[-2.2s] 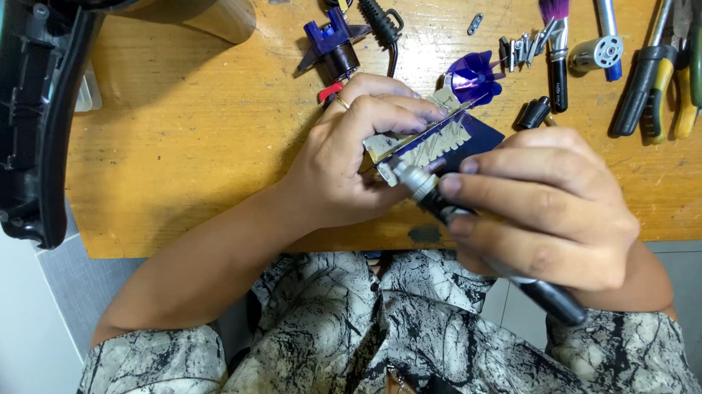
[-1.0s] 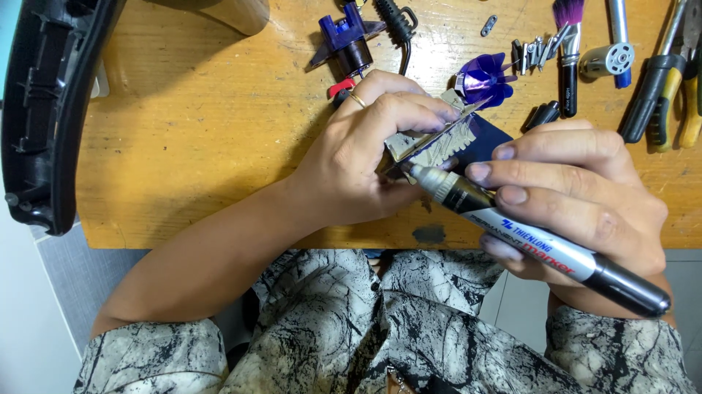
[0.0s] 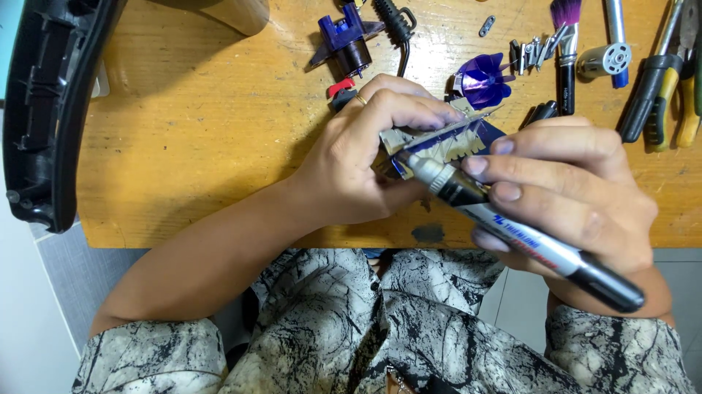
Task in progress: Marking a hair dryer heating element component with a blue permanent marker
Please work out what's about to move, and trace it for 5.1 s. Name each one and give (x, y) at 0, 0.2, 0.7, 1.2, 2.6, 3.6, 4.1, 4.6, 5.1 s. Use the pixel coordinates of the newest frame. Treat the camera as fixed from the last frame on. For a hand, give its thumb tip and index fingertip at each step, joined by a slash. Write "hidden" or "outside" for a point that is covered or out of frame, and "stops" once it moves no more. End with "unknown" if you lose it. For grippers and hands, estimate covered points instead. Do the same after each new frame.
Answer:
black and grey permanent marker: (518, 230) (514, 229) (501, 214) (498, 217) (504, 217) (510, 228) (533, 215) (541, 215) (546, 229)
left hand: (444, 173)/(436, 120) (443, 167)/(430, 116) (438, 170)/(438, 99) (428, 169)/(437, 99) (431, 172)/(441, 98) (425, 172)/(458, 100) (434, 175)/(464, 103) (431, 170)/(465, 98) (423, 181)/(465, 100)
right hand: (472, 234)/(496, 195) (470, 227)/(501, 193) (466, 217)/(496, 187) (454, 220)/(482, 185) (458, 225)/(482, 179) (462, 232)/(478, 181) (481, 229)/(491, 179) (488, 230)/(498, 178) (502, 244)/(504, 192)

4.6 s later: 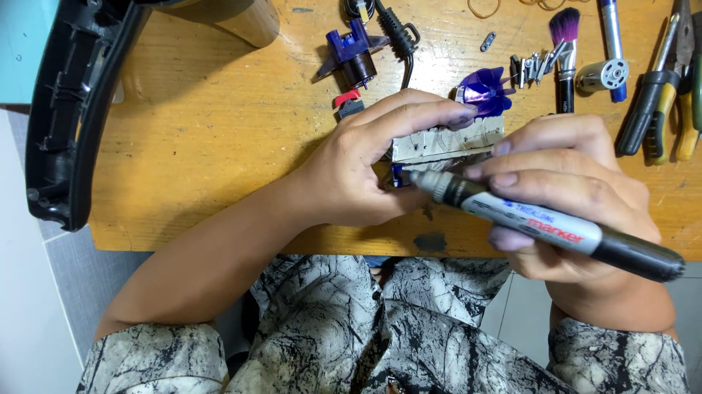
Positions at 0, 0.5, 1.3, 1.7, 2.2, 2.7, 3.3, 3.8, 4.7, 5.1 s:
black and grey permanent marker: (540, 222) (545, 236) (539, 235) (536, 223) (539, 207) (534, 219) (541, 219) (540, 219) (526, 221) (519, 219)
left hand: (433, 178)/(466, 110) (426, 189)/(466, 111) (434, 186)/(462, 101) (432, 183)/(455, 98) (429, 182)/(457, 95) (433, 181)/(456, 93) (431, 181)/(456, 90) (421, 182)/(454, 90) (432, 177)/(448, 87) (425, 179)/(446, 92)
right hand: (488, 237)/(498, 186) (502, 250)/(504, 200) (485, 242)/(499, 192) (492, 241)/(491, 187) (489, 223)/(493, 176) (481, 233)/(485, 191) (490, 233)/(494, 189) (490, 227)/(498, 184) (483, 225)/(505, 179) (473, 225)/(496, 178)

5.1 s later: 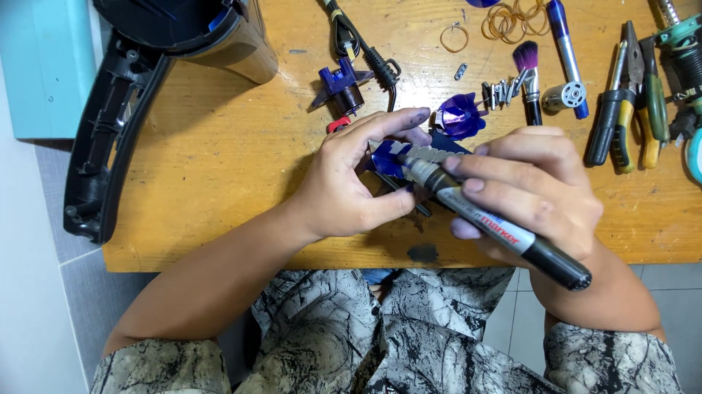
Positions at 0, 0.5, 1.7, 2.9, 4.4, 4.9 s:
black and grey permanent marker: (491, 221) (481, 211) (480, 215) (514, 214) (526, 215) (531, 219)
right hand: (452, 229)/(469, 186) (445, 219)/(464, 180) (442, 221)/(467, 178) (474, 214)/(488, 176) (483, 218)/(507, 189) (490, 225)/(507, 197)

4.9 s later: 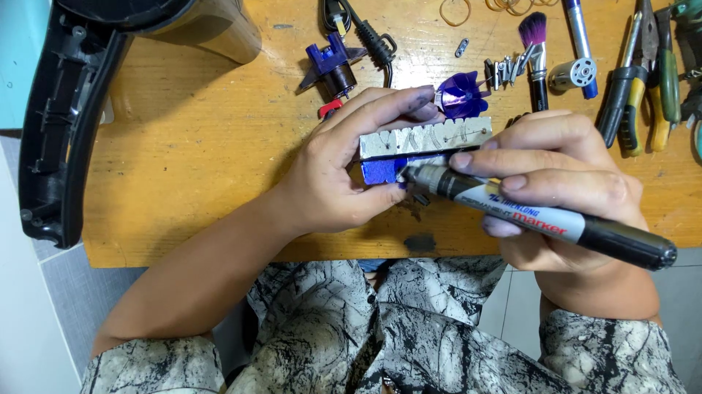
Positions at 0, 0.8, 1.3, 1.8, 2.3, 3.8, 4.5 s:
black and grey permanent marker: (535, 213) (543, 227) (537, 221) (507, 224) (506, 221) (500, 230) (511, 243)
left hand: (403, 180)/(423, 92) (407, 182)/(411, 74) (402, 180)/(408, 72) (418, 174)/(404, 77) (416, 177)/(407, 82) (405, 173)/(411, 82) (405, 181)/(415, 87)
right hand: (490, 220)/(510, 190) (500, 234)/(522, 203) (493, 228)/(517, 196) (461, 223)/(503, 197) (461, 224)/(499, 197) (465, 220)/(486, 211) (467, 253)/(500, 226)

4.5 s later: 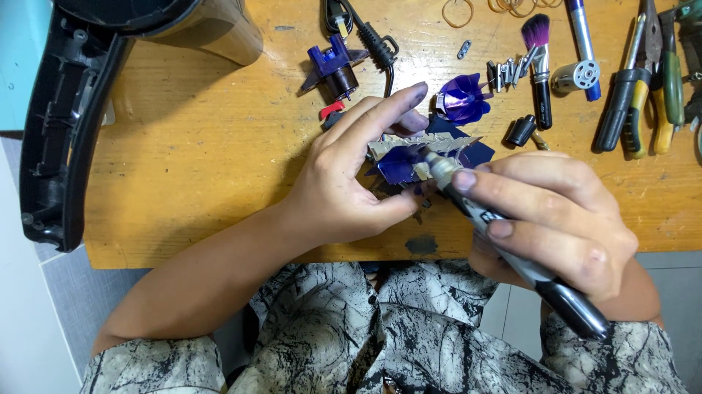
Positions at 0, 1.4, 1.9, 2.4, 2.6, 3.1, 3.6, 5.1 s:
black and grey permanent marker: (513, 245) (519, 226) (535, 222) (539, 222) (527, 229) (525, 229) (538, 225) (529, 64)
notched mica heating element frame: (422, 156) (422, 150) (423, 153) (421, 154) (423, 155) (424, 156) (423, 157) (422, 135)
left hand: (406, 182)/(418, 88) (422, 181)/(415, 90) (429, 182)/(419, 91) (432, 185)/(420, 95) (423, 181)/(419, 96) (422, 181)/(419, 97) (424, 183)/(418, 94) (413, 169)/(398, 90)
right hand: (469, 254)/(502, 228) (469, 220)/(510, 198) (482, 211)/(527, 191) (482, 216)/(534, 192) (469, 218)/(517, 198) (470, 223)/(520, 203) (479, 210)/(526, 195) (450, 180)/(513, 95)

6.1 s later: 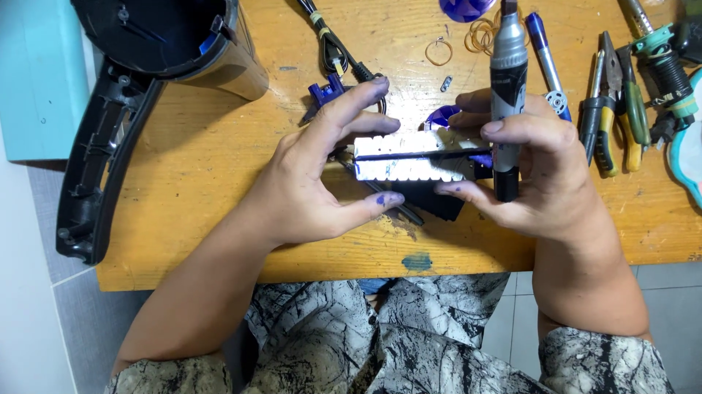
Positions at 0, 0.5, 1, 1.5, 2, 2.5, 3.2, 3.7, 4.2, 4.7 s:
black and grey permanent marker: (508, 101) (564, 109) (518, 197) (518, 202) (514, 206) (544, 211) (545, 206) (545, 215) (562, 221) (556, 199)
notched mica heating element frame: (421, 155) (422, 145) (423, 140) (424, 149) (424, 151) (425, 146) stops
left hand: (397, 206)/(375, 85) (389, 180)/(361, 76) (390, 177)/(356, 88) (396, 177)/(360, 96) (395, 180)/(360, 95) (389, 178)/(355, 83) (389, 177)/(357, 83) (390, 175)/(357, 84) (391, 176)/(355, 78) (389, 172)/(348, 75)
right hand: (450, 193)/(494, 131) (481, 203)/(570, 123) (491, 209)/(496, 162) (486, 207)/(487, 177) (482, 211)/(481, 181) (514, 216)/(512, 178) (505, 196)/(513, 175) (503, 203)/(512, 186) (519, 227)/(509, 189) (521, 192)/(520, 163)

